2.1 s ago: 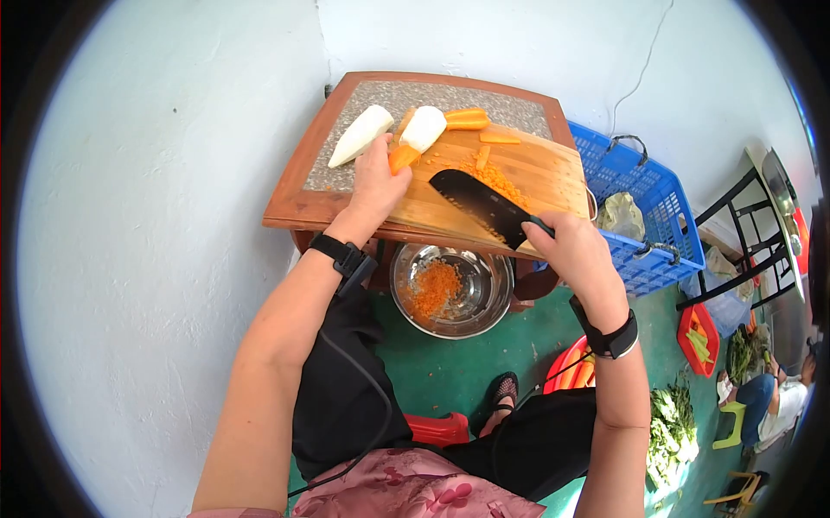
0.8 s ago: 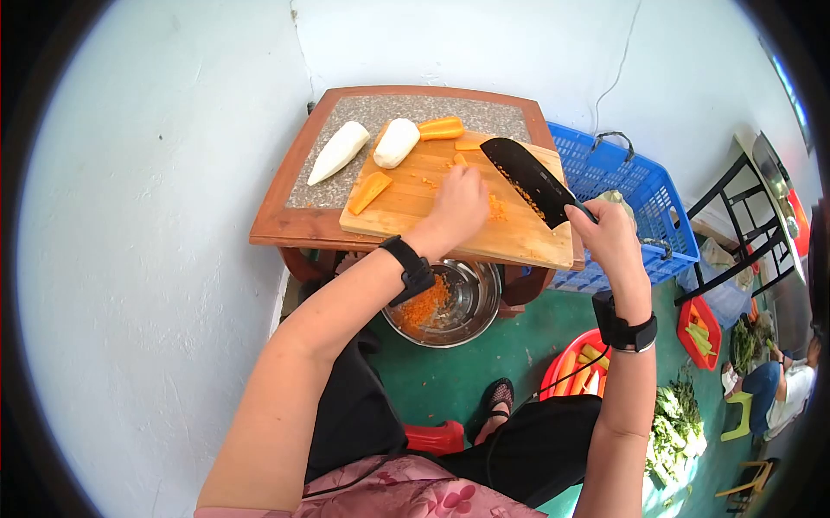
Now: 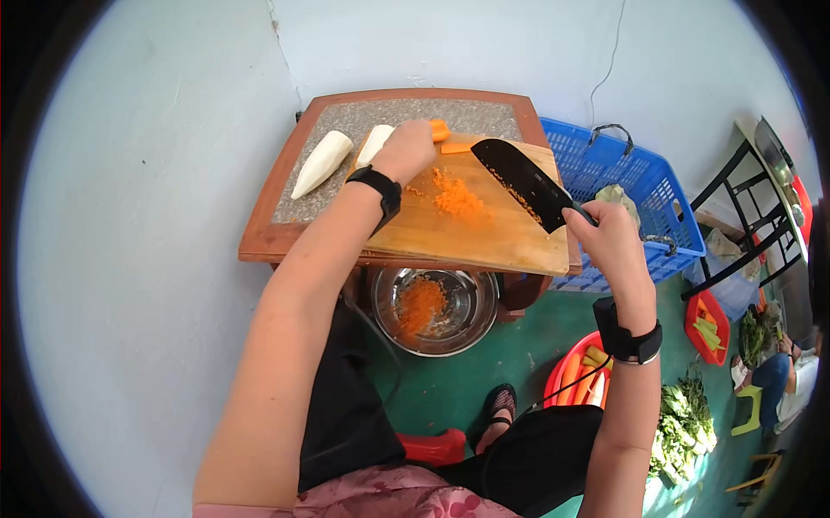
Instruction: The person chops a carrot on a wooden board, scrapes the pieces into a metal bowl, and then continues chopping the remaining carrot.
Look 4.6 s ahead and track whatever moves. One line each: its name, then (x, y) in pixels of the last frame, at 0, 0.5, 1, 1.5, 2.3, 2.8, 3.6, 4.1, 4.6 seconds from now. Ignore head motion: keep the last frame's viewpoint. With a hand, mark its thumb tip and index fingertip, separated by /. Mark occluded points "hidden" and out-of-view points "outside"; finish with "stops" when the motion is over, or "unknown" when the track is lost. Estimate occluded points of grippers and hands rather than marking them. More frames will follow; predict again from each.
black kitchen knife: (527, 183) (522, 187) (526, 189) (525, 190) (495, 181) (480, 185) (481, 177) (482, 174) (464, 177)
thin carrot strip: hidden hidden hidden (444, 158) hidden hidden (384, 179) stops
left hand: (426, 149)/(421, 148) (432, 177)/(429, 173) (429, 159)/(433, 157) (432, 165)/(438, 162) (410, 171)/(412, 170) (431, 198)/(421, 195) (414, 197)/(407, 209) (405, 195)/(403, 191) (438, 200)/(439, 193)
right hand: (571, 214)/(579, 222) (567, 218)/(574, 223) (569, 220)/(577, 224) (569, 217)/(578, 227) (523, 213)/(538, 219) (511, 204)/(523, 207) (509, 200)/(521, 203) (511, 202)/(522, 205) (499, 202)/(512, 206)

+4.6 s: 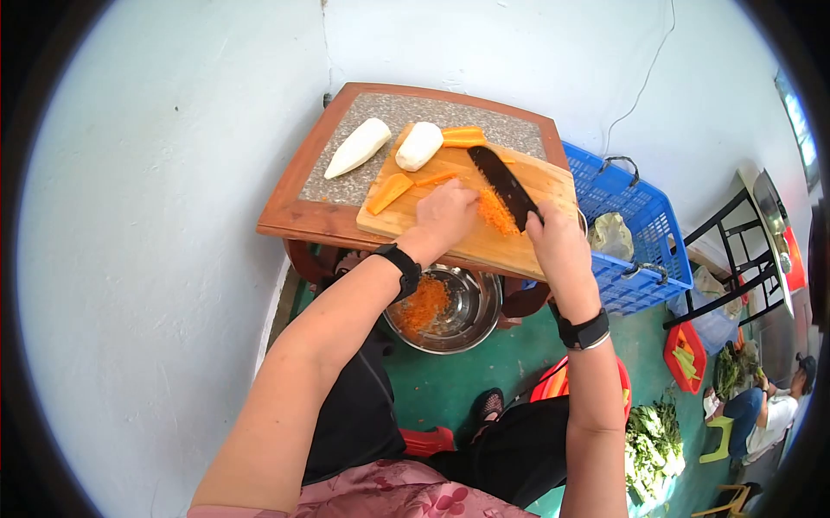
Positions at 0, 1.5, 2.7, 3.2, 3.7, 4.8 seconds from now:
left hand: (474, 203)/(474, 197) (457, 195)/(457, 188) stops

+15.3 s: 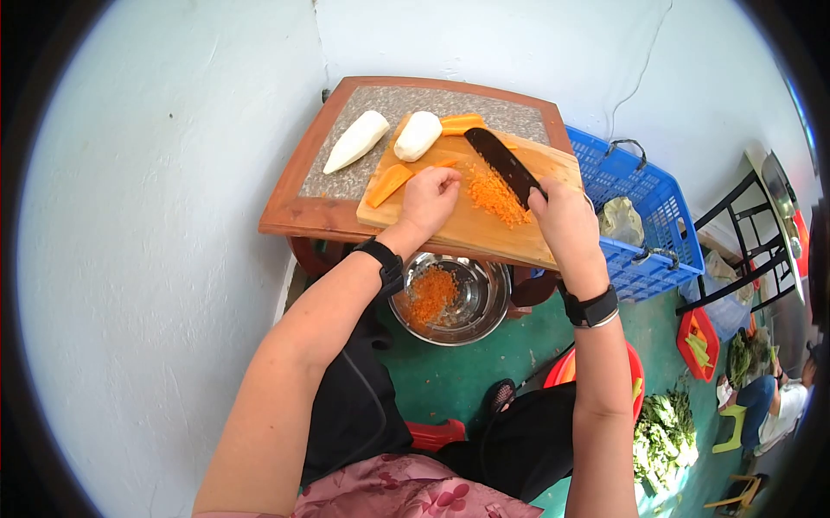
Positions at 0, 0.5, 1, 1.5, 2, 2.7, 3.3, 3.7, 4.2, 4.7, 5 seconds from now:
black kitchen knife: (506, 167) (498, 175) (504, 166) (509, 175) (514, 171) (521, 174) (505, 167) (497, 167) (497, 176) (505, 173) (501, 165)

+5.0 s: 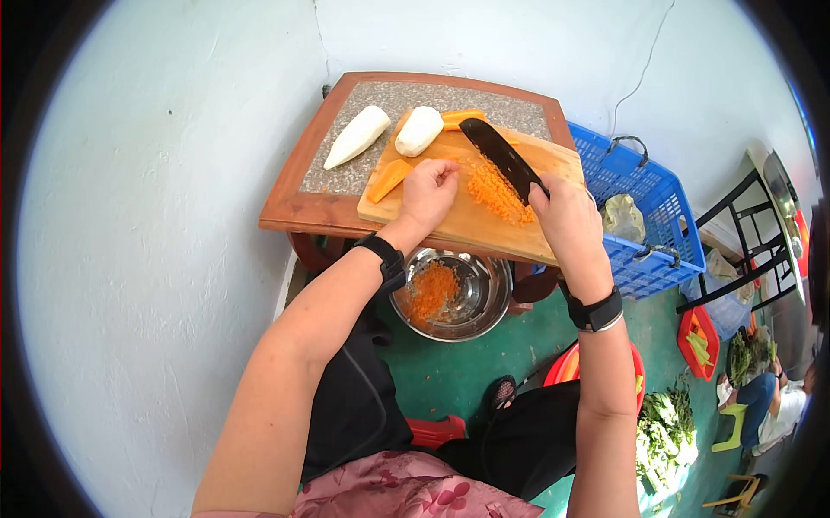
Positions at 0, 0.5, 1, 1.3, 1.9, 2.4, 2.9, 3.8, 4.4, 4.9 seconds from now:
black kitchen knife: (503, 161) (499, 166) (497, 174) (500, 172) (506, 170) (507, 161) (483, 195) (506, 165) (509, 164) (501, 169)
right hand: (536, 186)/(546, 197) (530, 192)/(540, 200) (530, 193)/(540, 201) (534, 192)/(543, 200) (539, 190)/(547, 199) (537, 188)/(547, 195) (522, 212)/(534, 218) (536, 191)/(548, 199) (539, 186)/(547, 195) (533, 189)/(542, 198)

